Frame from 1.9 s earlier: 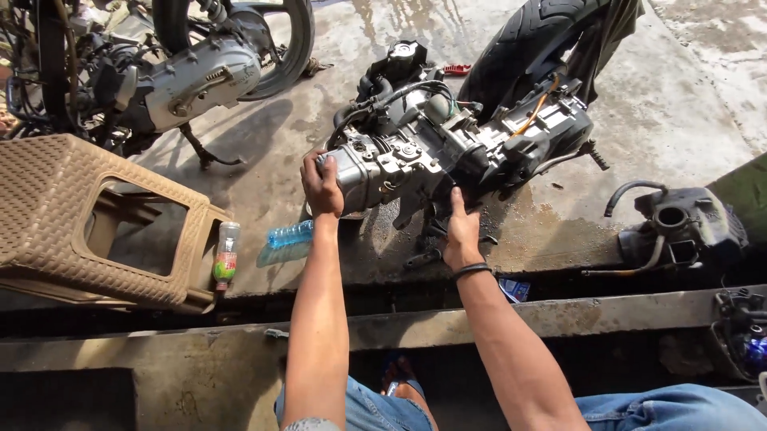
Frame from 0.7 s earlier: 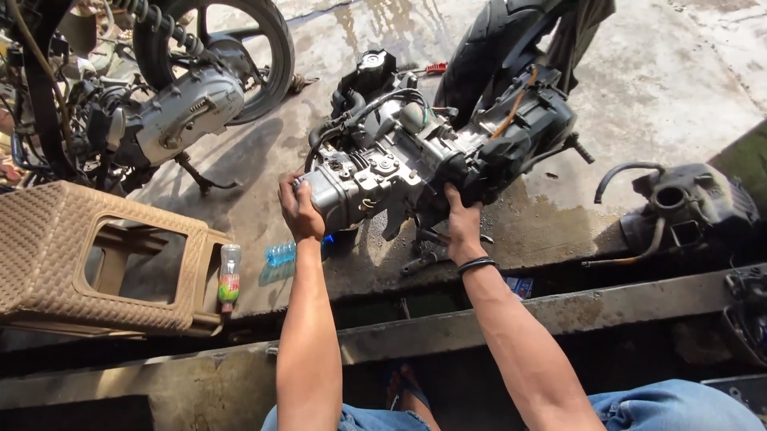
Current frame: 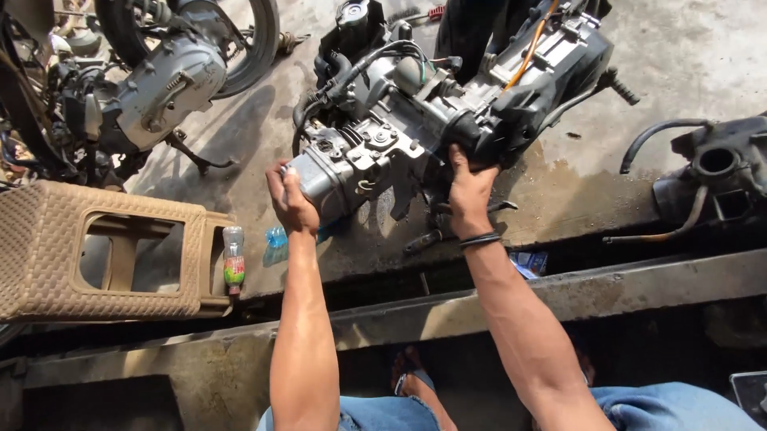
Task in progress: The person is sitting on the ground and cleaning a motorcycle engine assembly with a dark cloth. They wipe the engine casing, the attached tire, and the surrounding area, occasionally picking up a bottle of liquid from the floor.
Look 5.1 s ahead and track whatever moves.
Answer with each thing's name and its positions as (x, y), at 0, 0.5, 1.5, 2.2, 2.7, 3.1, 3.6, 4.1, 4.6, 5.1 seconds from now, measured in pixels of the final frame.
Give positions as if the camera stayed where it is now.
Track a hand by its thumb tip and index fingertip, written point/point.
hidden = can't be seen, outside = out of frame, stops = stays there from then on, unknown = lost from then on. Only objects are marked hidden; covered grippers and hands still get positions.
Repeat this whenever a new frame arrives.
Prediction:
motorcycle engine assembly with tire: (437, 102) (493, 85) (488, 84) (489, 80) (485, 80) (481, 85) (481, 85) (483, 82) (480, 87) (475, 95)
left hand: (294, 172)/(296, 166) (376, 167)/(363, 161) (391, 221)/(386, 217) (377, 187)/(381, 189) (371, 208)/(373, 215) (324, 183)/(316, 178) (359, 101)/(366, 100) (362, 106)/(374, 108) (360, 113)/(369, 112) (356, 120)/(368, 120)
right hand: (455, 152)/(481, 160) (535, 117)/(547, 134) (357, 187)/(367, 175) (370, 192)/(371, 175) (364, 186)/(366, 171) (409, 170)/(409, 154) (537, 195)/(541, 192) (462, 187)/(477, 189) (459, 196)/(473, 206) (453, 209)/(450, 218)

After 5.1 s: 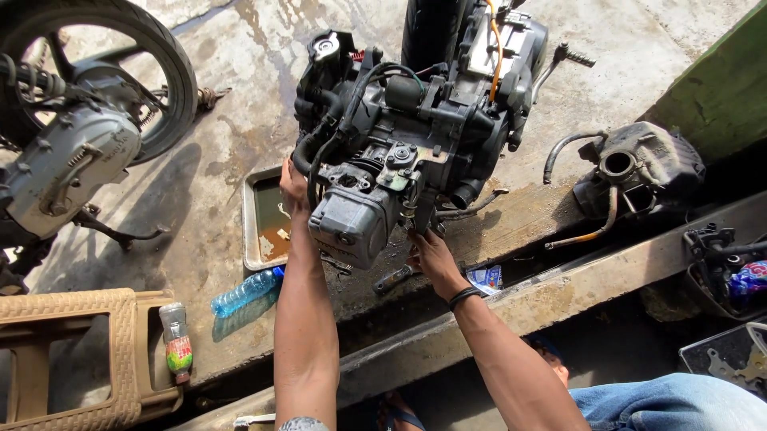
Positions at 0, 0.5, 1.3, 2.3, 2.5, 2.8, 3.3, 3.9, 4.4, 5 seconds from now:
motorcycle engine assembly with tire: (410, 117) (443, 113) (418, 122) (412, 118) (410, 116) (414, 123) (418, 145) (397, 140) (381, 151) (392, 168)
left hand: (292, 157)/(304, 155) (311, 156)/(324, 155) (302, 174)/(309, 169) (308, 132)/(320, 134) (316, 144)/(324, 142) (309, 143)/(327, 140) (312, 158)/(331, 162) (296, 193)/(310, 193) (312, 242)/(308, 229) (370, 333)/(382, 318)
right hand: (409, 231)/(407, 240) (419, 239)/(426, 235) (423, 233)/(421, 246) (420, 231)/(419, 247) (424, 230)/(422, 245) (431, 238)/(424, 248) (428, 248)/(436, 244) (443, 237)/(442, 247) (449, 239)/(450, 235) (450, 249)/(447, 246)

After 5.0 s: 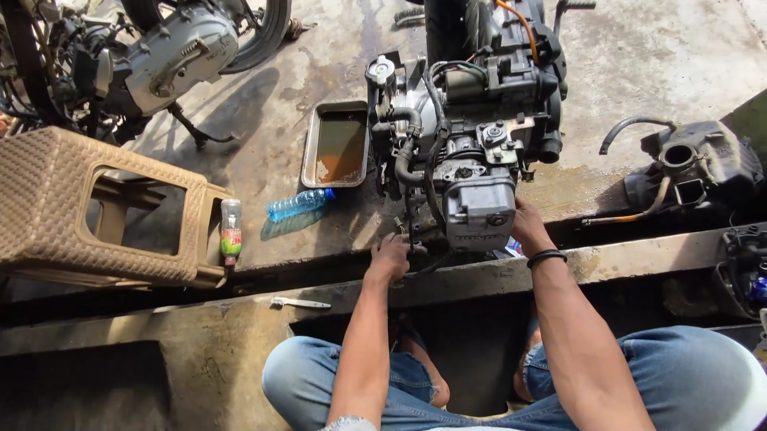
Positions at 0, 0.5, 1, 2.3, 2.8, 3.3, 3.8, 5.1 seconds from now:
dark cloth: outside outside outside outside outside (476, 12) (526, 242) (478, 246)
left hand: (402, 262)/(416, 253) (359, 249)/(355, 245) (367, 217)/(369, 207) (424, 96)/(413, 72) (428, 93)/(412, 72) (423, 55)/(409, 31) (534, 269)/(504, 208) (438, 244)/(445, 223)
right hand: (497, 201)/(495, 199) (503, 196)/(499, 198) (626, 121)/(618, 129) outside outside unknown

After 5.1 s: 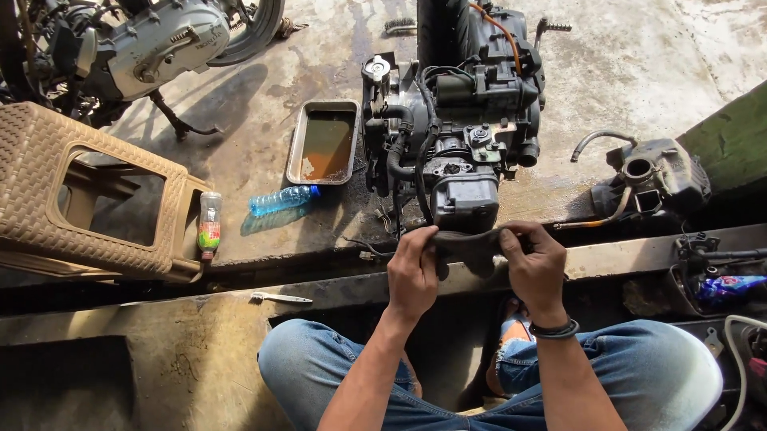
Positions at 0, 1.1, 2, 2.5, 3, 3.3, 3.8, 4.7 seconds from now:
dark cloth: (467, 249) (466, 229) (525, 245) (468, 249) (465, 245) (471, 249) (465, 248) (457, 220)
left hand: (430, 246)/(438, 225) (456, 214)/(450, 210) (435, 253)/(438, 240) (415, 208)/(402, 188) (458, 208)/(437, 184) (457, 207)/(437, 187) (456, 212)/(435, 196) (448, 226)/(420, 203)
right hand: (499, 231)/(499, 228) (499, 207)/(496, 203) (594, 234)/(609, 216) (509, 197)/(515, 176) (471, 216)/(493, 191) (461, 219)/(493, 190) (485, 223)/(493, 198) (462, 214)/(443, 190)

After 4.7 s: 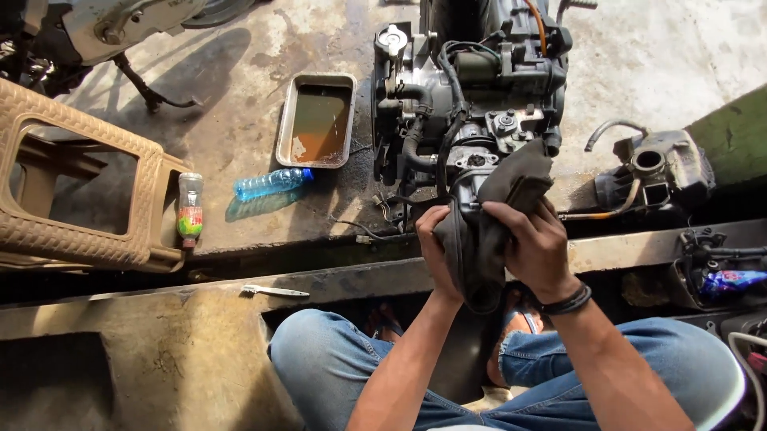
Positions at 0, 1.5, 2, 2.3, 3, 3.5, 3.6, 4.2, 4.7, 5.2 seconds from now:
motorcycle engine assembly with tire: (476, 93) (479, 91) (486, 93) (482, 94) (491, 92) (486, 95) (486, 94) (473, 95) (471, 94) (481, 94)
dark cloth: (489, 227) (472, 232) (477, 235) (472, 233) (481, 232) (480, 234) (477, 231) (542, 172) (524, 188) (529, 192)
left hand: (483, 236)/(448, 209) (480, 235)/(447, 212) (486, 239)/(455, 213) (474, 238)/(443, 219) (482, 237)/(447, 221) (482, 230)/(449, 219) (477, 228)/(448, 218) (527, 215)/(526, 196) (520, 225)/(523, 204) (532, 229)/(528, 214)
right hand: (496, 222)/(479, 197) (457, 191)/(450, 172) (465, 195)/(452, 174) (463, 202)/(455, 177) (489, 199)/(467, 188) (491, 203)/(462, 194) (487, 197)/(459, 184) (524, 108)/(523, 77) (471, 134)/(458, 119) (479, 138)/(460, 134)

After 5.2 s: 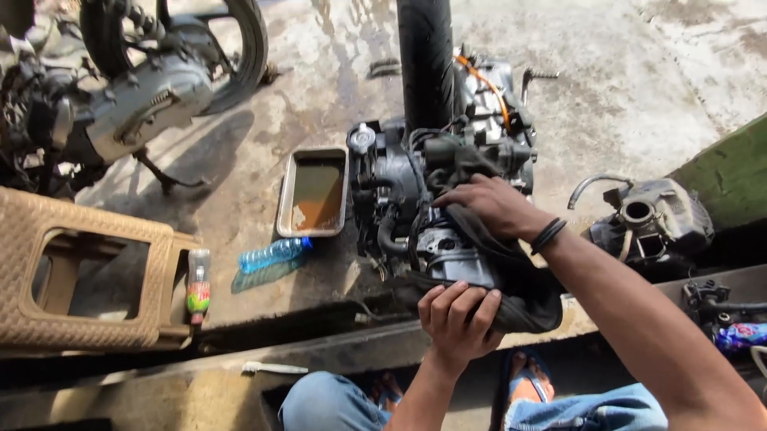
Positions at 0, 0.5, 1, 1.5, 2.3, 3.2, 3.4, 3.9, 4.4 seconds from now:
motorcycle engine assembly with tire: (443, 170) (446, 163) (451, 162) (454, 160) (453, 164) (462, 166) (458, 168) (458, 167) (452, 161)
left hand: (504, 301)/(498, 287) (502, 303)/(495, 288) (509, 302)/(502, 287) (511, 301)/(503, 283) (518, 307)/(510, 287) stops
right hand: (454, 201)/(437, 195) (444, 206)/(424, 184) (445, 202)/(430, 191) (436, 198)/(429, 178) (440, 207)/(431, 184) (445, 216)/(446, 205) (441, 216)/(443, 201) (442, 215)/(441, 190) (445, 212)/(441, 191)

